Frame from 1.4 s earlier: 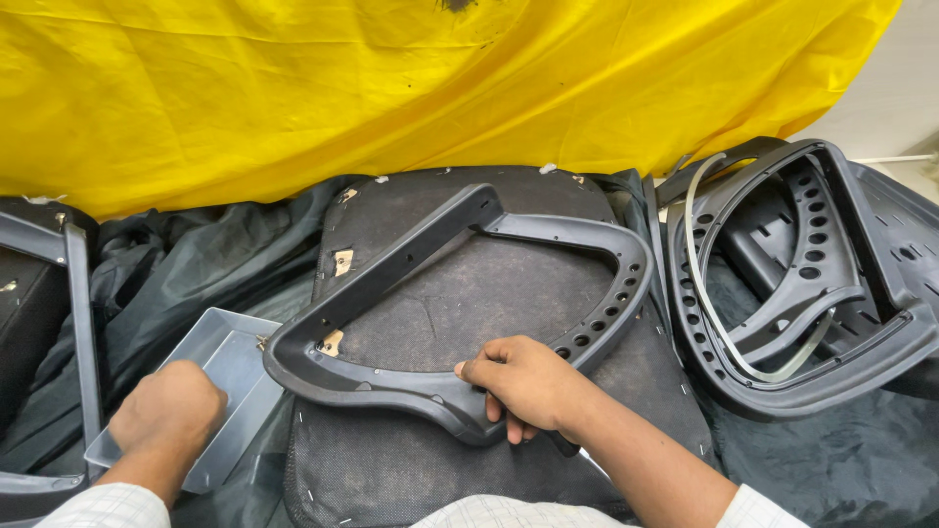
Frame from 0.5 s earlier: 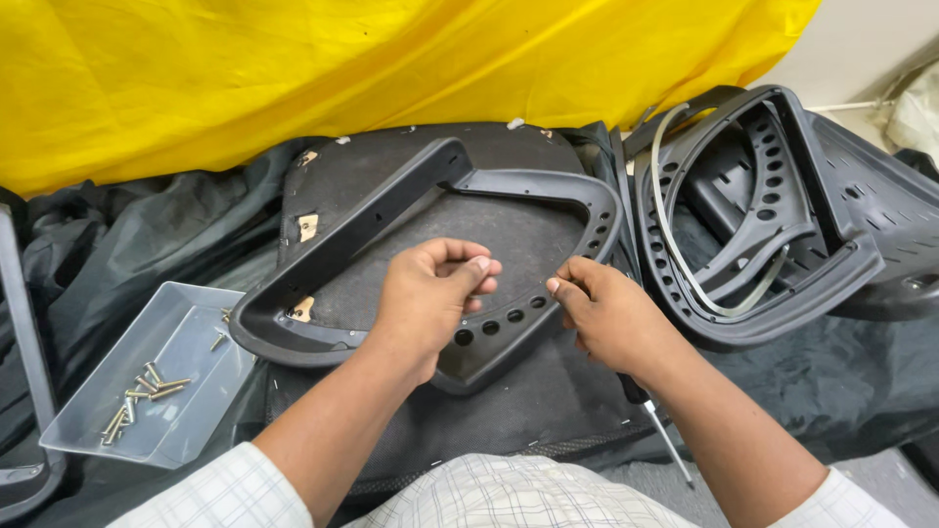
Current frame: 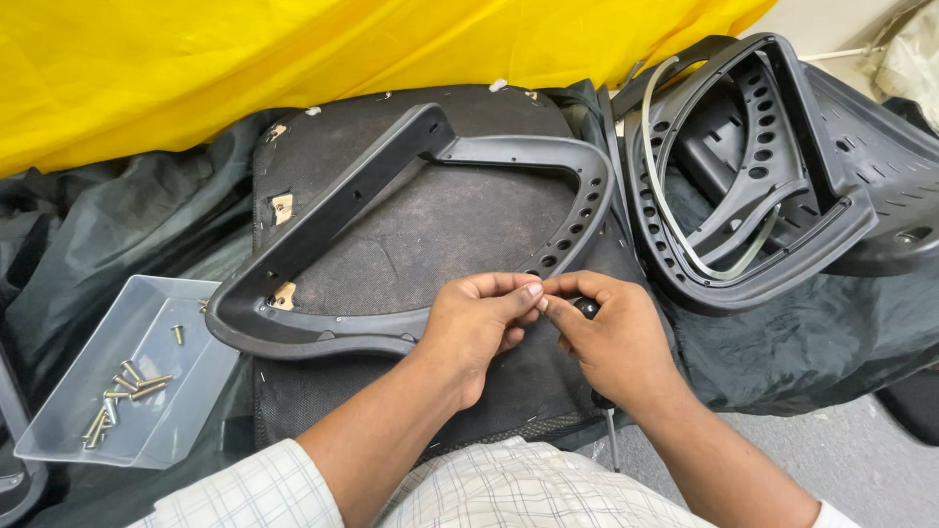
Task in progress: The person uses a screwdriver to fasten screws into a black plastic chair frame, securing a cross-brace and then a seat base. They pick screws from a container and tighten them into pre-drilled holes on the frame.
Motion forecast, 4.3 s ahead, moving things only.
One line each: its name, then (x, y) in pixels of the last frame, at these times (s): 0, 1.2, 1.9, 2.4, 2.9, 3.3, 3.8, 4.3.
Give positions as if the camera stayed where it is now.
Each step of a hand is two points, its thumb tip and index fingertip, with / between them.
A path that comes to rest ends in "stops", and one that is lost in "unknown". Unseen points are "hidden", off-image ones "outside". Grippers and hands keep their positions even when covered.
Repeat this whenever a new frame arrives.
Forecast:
black plastic armrest frame: (337, 207) (339, 216) (339, 88) (391, 101) (401, 63) (388, 79) (366, 70) (392, 109)
black-handled screwdriver: (603, 399) (625, 387) (622, 370) (622, 372) (606, 375) (589, 369) (591, 366) (592, 376)
small metal screw: (541, 295) (564, 291) hidden hidden hidden hidden hidden hidden
left hand: (535, 289)/(542, 290) (559, 296)/(535, 273) (524, 302)/(536, 250) (543, 299)/(547, 267) (537, 290)/(535, 270) (530, 296)/(531, 270) (540, 302)/(518, 282) (540, 279)/(525, 280)
right hand: (543, 300)/(537, 294) (572, 291)/(571, 295) (579, 262)/(582, 260) (565, 276)/(567, 271) (554, 277)/(557, 271) (548, 278)/(559, 267) (549, 277)/(552, 264) (563, 275)/(561, 265)

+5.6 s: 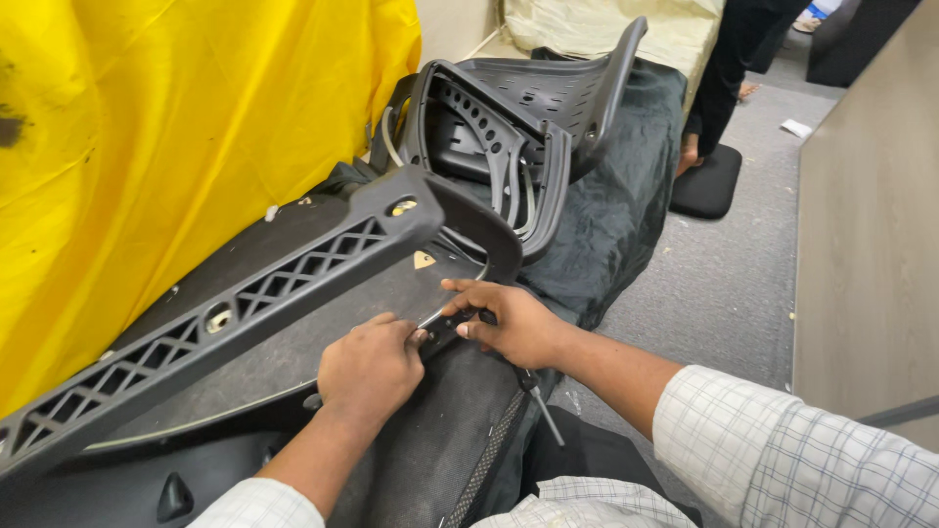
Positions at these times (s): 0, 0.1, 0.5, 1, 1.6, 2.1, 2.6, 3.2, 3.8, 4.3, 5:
black plastic armrest frame: (223, 320) (211, 316) (194, 321) (205, 272) (146, 261) (189, 274) (301, 358) (331, 366) (276, 298) (277, 306) (266, 296)
black-handled screwdriver: (528, 381) (526, 375) (539, 301) (540, 348) (535, 388) (524, 363) (505, 380) (508, 384) (497, 369) (488, 359) (489, 361)
left hand: (418, 335)/(415, 340) (417, 333)/(410, 339) (408, 324)/(402, 331) (403, 313)/(402, 317) (396, 306)/(393, 314) (407, 308)/(399, 312) (417, 323)/(406, 332) (427, 318)/(420, 315) (421, 318)/(420, 317) (416, 318)/(419, 307) (413, 313)/(415, 310)
right hand: (463, 332)/(446, 314) (471, 320)/(456, 307) (590, 208)/(578, 217) (571, 328)/(581, 303) (575, 431)/(563, 418) (539, 410)/(540, 399) (515, 415)/(525, 416) (516, 419)/(527, 421) (505, 406)/(511, 406) (497, 396)/(505, 399) (496, 395)/(501, 395)

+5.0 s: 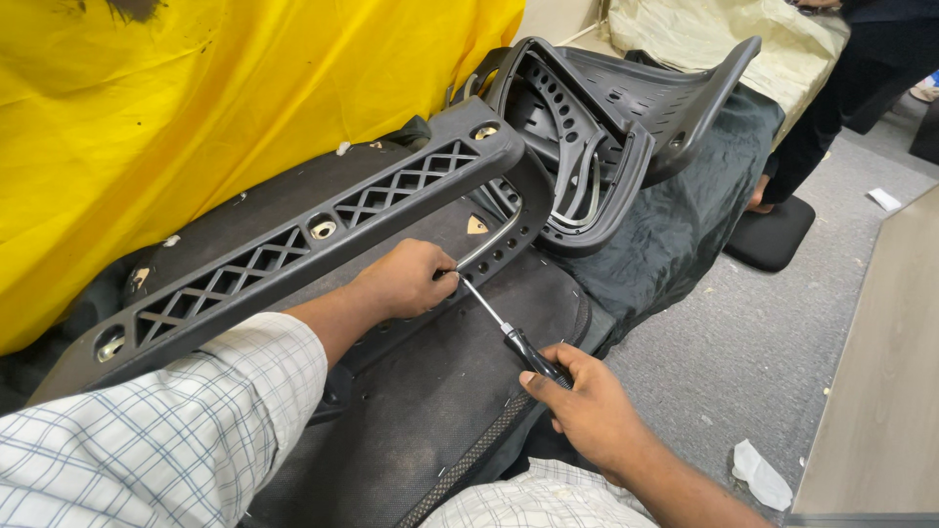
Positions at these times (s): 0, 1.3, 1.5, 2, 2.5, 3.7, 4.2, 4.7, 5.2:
black plastic armrest frame: (323, 232) (326, 228) (326, 228) (325, 227) (335, 231) (335, 234) (342, 240) (370, 249) (383, 253)
right hand: (521, 376)/(524, 379) (523, 378)/(522, 385) (522, 379)/(521, 383) (525, 386)/(545, 357) (502, 381)/(503, 386) (528, 390)/(533, 369) (538, 396)/(543, 379) (538, 390)/(563, 352) (554, 364)/(534, 384)

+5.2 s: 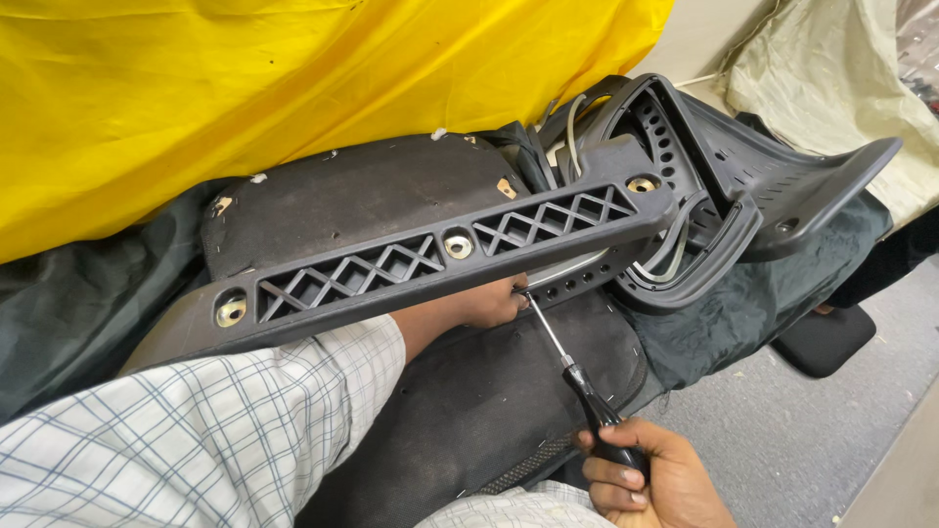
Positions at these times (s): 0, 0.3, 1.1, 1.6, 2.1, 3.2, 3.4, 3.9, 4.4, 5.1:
black plastic armrest frame: (458, 248) (444, 253) (382, 250) (396, 248) (401, 246) (382, 243) (392, 252) (392, 247) (390, 243) (367, 223)
black-handled screwdriver: (575, 377) (579, 363) (553, 317) (569, 311) (569, 317) (563, 314) (563, 312) (561, 313) (563, 312) (567, 299)
small metal screw: (527, 293) (519, 285) (494, 267) (501, 264) (506, 267) (505, 260) (501, 267) (500, 264) (504, 263) (500, 255)
left hand: (525, 305)/(523, 293) (518, 297)/(516, 284) (489, 278)/(485, 274) (498, 275)/(486, 269) (495, 279)/(482, 272) (492, 274)/(482, 263) (495, 274)/(481, 257) (495, 274)/(488, 268) (494, 275)/(488, 273) (492, 265)/(485, 265)
right hand: (605, 415)/(577, 427) (594, 407)/(612, 375) (569, 350)/(568, 327) (608, 339)/(599, 319) (593, 352)/(595, 340) (600, 322)/(584, 343) (589, 347)/(594, 338) (594, 349)/(593, 346) (597, 333)/(585, 348) (597, 330)/(593, 319)

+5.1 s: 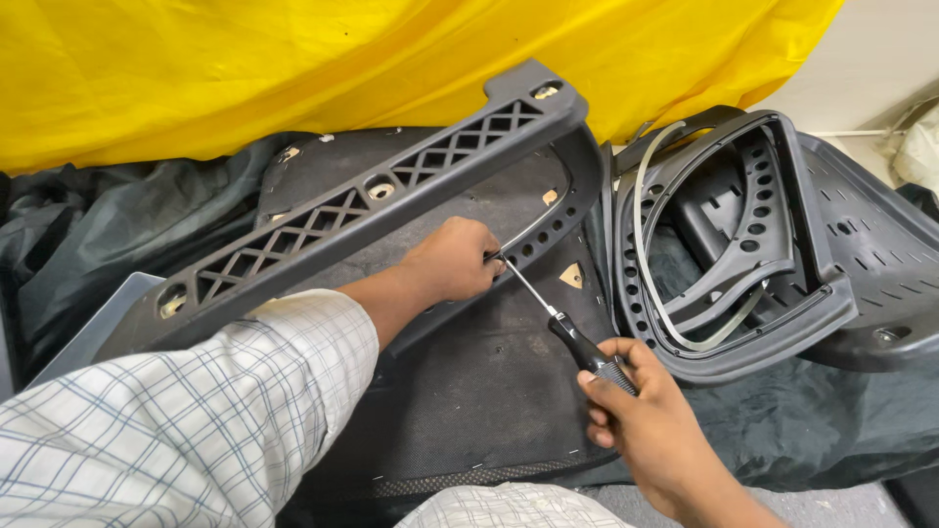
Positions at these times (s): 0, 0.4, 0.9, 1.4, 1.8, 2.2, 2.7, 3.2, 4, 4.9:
black plastic armrest frame: (381, 194) (405, 223) (401, 221) (405, 229) (396, 207) (406, 209) (400, 199) (408, 222) (393, 199) (396, 192)
black-handled screwdriver: (565, 329) (557, 338) (558, 331) (565, 324) (557, 320) (557, 322) (539, 325) (552, 328) (539, 322) (531, 320)
left hand: (498, 269)/(496, 267) (500, 281)/(499, 271) (497, 276)/(502, 263) (503, 278)/(509, 265) (493, 276)/(500, 266) (495, 273)/(505, 262) (491, 273)/(502, 259) (495, 274)/(503, 247) (490, 271)/(498, 263) (486, 270)/(494, 262)
right hand: (584, 373)/(590, 361) (604, 361)/(582, 382) (602, 355)/(585, 369) (584, 365)/(594, 356) (607, 341)/(581, 360) (572, 349)/(579, 343) (573, 345)/(558, 350) (562, 374)/(569, 332) (536, 346)/(535, 331) (547, 341)/(541, 325)

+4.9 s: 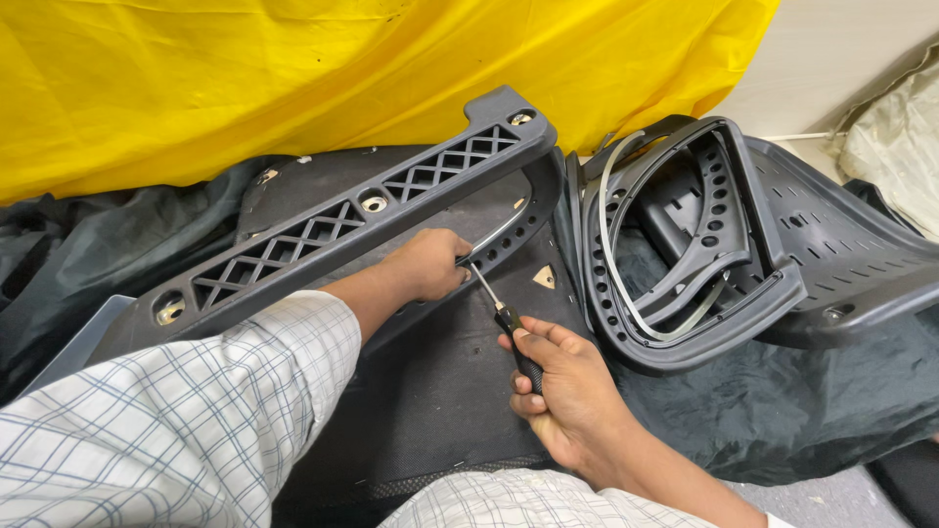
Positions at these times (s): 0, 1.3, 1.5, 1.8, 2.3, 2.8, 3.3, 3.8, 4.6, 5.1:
black plastic armrest frame: (373, 205) (360, 210) (364, 235) (374, 247) (377, 239) (367, 219) (367, 219) (366, 211) (347, 211) (303, 135)
black-handled screwdriver: (508, 320) (508, 324) (513, 324) (526, 329) (522, 333) (519, 325) (516, 326) (511, 329) (556, 318) (565, 282)
left hand: (464, 276)/(472, 268) (462, 277)/(466, 268) (462, 280)/(461, 269) (467, 280)/(472, 264) (466, 288)/(473, 271) (464, 284)/(472, 271) (466, 283)/(476, 272) (466, 283)/(477, 271) (460, 279)/(462, 267) (448, 305)/(465, 289)
right hand: (523, 339)/(518, 325) (516, 349)/(513, 331) (512, 370)/(519, 332) (537, 378)/(543, 344) (521, 362)/(527, 333) (526, 363)/(533, 324) (521, 359)/(527, 321) (505, 362)/(512, 321) (562, 356)/(563, 320) (564, 317)/(578, 287)

